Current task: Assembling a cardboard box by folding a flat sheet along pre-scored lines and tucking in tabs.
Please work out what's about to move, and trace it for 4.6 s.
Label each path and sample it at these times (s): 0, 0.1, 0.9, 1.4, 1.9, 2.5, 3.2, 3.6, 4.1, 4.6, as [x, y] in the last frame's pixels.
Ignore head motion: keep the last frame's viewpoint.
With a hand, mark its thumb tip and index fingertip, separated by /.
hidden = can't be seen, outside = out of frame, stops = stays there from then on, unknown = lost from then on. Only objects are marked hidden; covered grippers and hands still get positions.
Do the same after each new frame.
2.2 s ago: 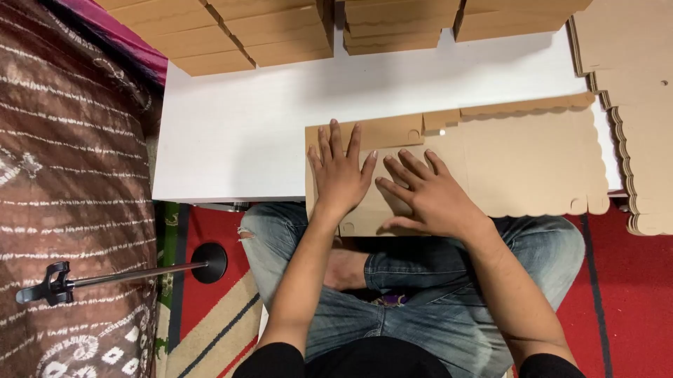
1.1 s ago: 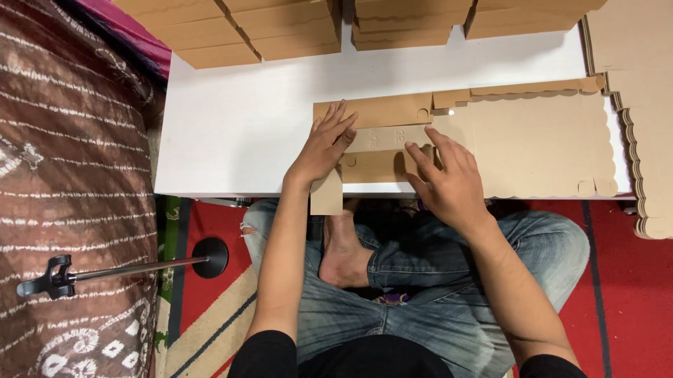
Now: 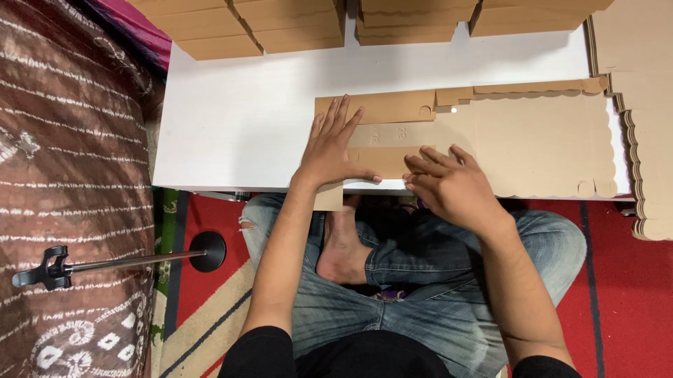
brown die-cut cardboard box sheet: [463, 143] [464, 143] [440, 144] [421, 139] stops
left hand: [383, 181]/[364, 110] [383, 181]/[363, 110] [366, 163]/[343, 112] [348, 161]/[326, 108] [350, 167]/[327, 109] [353, 164]/[329, 109] stops
right hand: [409, 187]/[412, 185] [416, 186]/[419, 180] [407, 215]/[403, 177] [413, 167]/[415, 144] [396, 173]/[397, 172] [394, 176]/[402, 181] [414, 166]/[424, 177] [384, 179]/[389, 180] [362, 195]/[364, 185] [359, 198]/[357, 183]

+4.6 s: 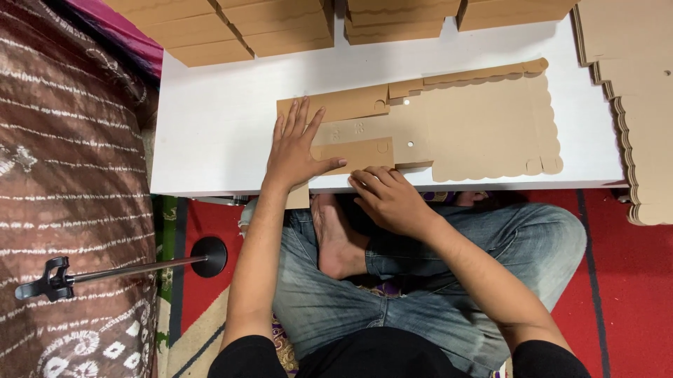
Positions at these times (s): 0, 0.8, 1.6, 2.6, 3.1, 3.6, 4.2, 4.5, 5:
brown die-cut cardboard box sheet: [417, 132] [416, 133] [418, 132] [415, 130] [412, 131] [402, 132] [413, 139] [426, 146] [441, 143]
left hand: [351, 163]/[324, 109] [350, 163]/[324, 110] [353, 162]/[325, 110] [349, 171]/[331, 117] [338, 158]/[329, 126] [317, 210]/[303, 172] [303, 191]/[296, 203] [319, 202]/[311, 206] [338, 211]/[335, 214]
right hand: [356, 197]/[352, 182] [399, 176]/[403, 177] [399, 176]/[404, 175] [393, 172]/[402, 176] [389, 170]/[396, 172] [386, 169]/[394, 173] [408, 163]/[410, 170] [424, 200]/[423, 193] [362, 201]/[360, 224]

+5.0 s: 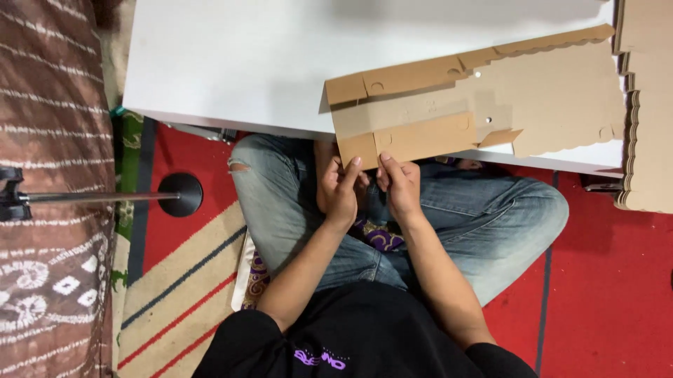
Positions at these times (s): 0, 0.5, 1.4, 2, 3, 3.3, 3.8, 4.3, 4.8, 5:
brown die-cut cardboard box sheet: [486, 103] [489, 105] [486, 108] [480, 110] [456, 115] [442, 119] [431, 124] [428, 127] [416, 126] [411, 129]
left hand: [359, 160]/[353, 163] [380, 165]/[377, 176] [389, 165]/[383, 189] [386, 163]/[387, 177] [379, 167]/[385, 171] [382, 166]/[386, 178] [383, 164]/[388, 175] [383, 162]/[387, 153] [386, 161]/[388, 182] [382, 160]/[381, 184]
right hand: [385, 153]/[378, 176] [388, 164]/[384, 188] [405, 155]/[395, 187] [417, 153]/[400, 184] [419, 154]/[404, 187] [399, 161]/[394, 186] [405, 164]/[397, 183] [413, 158]/[406, 186] [406, 158]/[393, 186] [412, 158]/[398, 185]

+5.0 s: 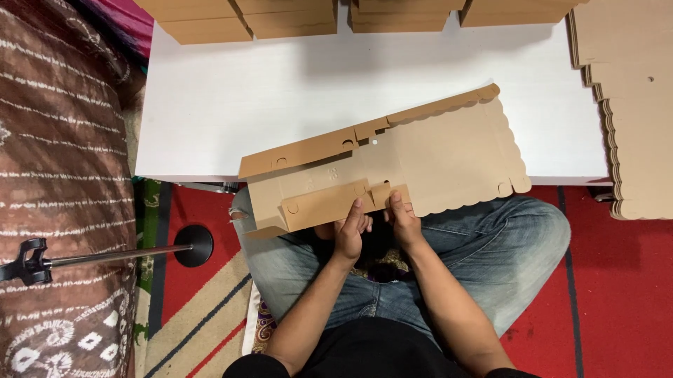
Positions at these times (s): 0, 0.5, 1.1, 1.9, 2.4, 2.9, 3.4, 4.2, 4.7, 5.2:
brown die-cut cardboard box sheet: [387, 165] [371, 169] [365, 170] [349, 171] [341, 169] [332, 166] [319, 162] [314, 162] [317, 162] [320, 160]
left hand: [360, 198]/[363, 220] [359, 196]/[360, 215] [357, 198]/[354, 208] [371, 197]/[373, 218] [365, 193]/[364, 216] [354, 192]/[353, 214] [344, 187]/[344, 209] [339, 188]/[339, 200] [350, 189]/[354, 214] [368, 187]/[362, 212]
right hand: [396, 191]/[386, 218] [361, 213]/[372, 210] [378, 223]/[390, 201] [387, 193]/[377, 211] [412, 180]/[398, 209] [421, 181]/[404, 211] [412, 184]/[407, 205] [426, 189]/[420, 211] [428, 186]/[415, 216] [430, 186]/[417, 208]

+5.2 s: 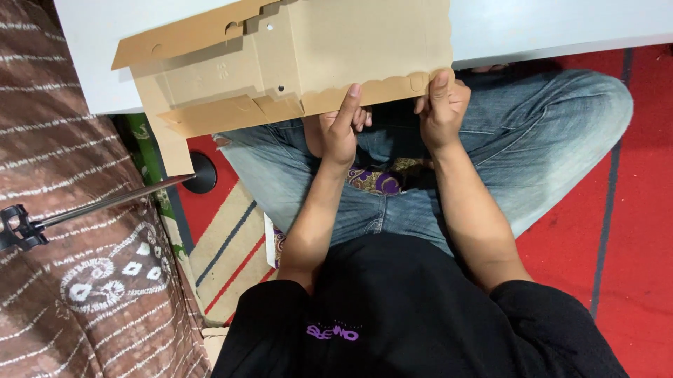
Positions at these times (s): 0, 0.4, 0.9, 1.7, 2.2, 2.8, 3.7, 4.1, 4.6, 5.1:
brown die-cut cardboard box sheet: [287, 59] [292, 58] [305, 57] [321, 50] [328, 50] [337, 48] [373, 37] [377, 36] [406, 25] outside
left hand: [356, 89]/[353, 124] [359, 89]/[351, 121] [357, 91]/[361, 120] [352, 84]/[359, 117] [365, 85]/[365, 116] [373, 91]/[379, 105] [369, 86]/[369, 112] [373, 86]/[375, 113] [369, 83]/[370, 114] [359, 90]/[365, 103]
right hand: [442, 75]/[426, 107] [435, 76]/[420, 107] [437, 67]/[421, 106] [446, 60]/[418, 99] [424, 63]/[408, 105] [408, 73]/[397, 109] [426, 64]/[408, 102] [407, 71]/[397, 110] [405, 72]/[393, 110] [421, 60]/[403, 101]

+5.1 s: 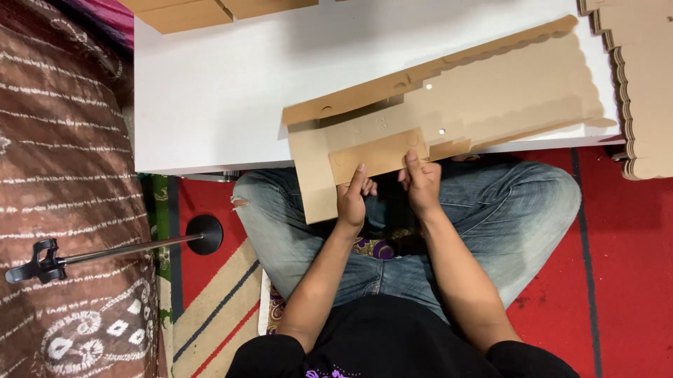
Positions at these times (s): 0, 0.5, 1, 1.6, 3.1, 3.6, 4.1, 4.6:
brown die-cut cardboard box sheet: [443, 109] [461, 107] [467, 107] [459, 107] [421, 112] [405, 119] [406, 116] [396, 122]
left hand: [363, 168]/[367, 179] [375, 168]/[380, 197] [366, 193]/[364, 182] [363, 214]/[346, 184] [295, 176]/[320, 194] [272, 175]/[308, 192] [287, 165]/[313, 187] [287, 160]/[309, 183]
right hand: [411, 149]/[398, 179] [393, 161]/[386, 191] [405, 160]/[396, 188] [392, 157]/[391, 188] [395, 157]/[396, 176] [410, 151]/[398, 173] [413, 150]/[398, 175] [408, 153]/[399, 175]

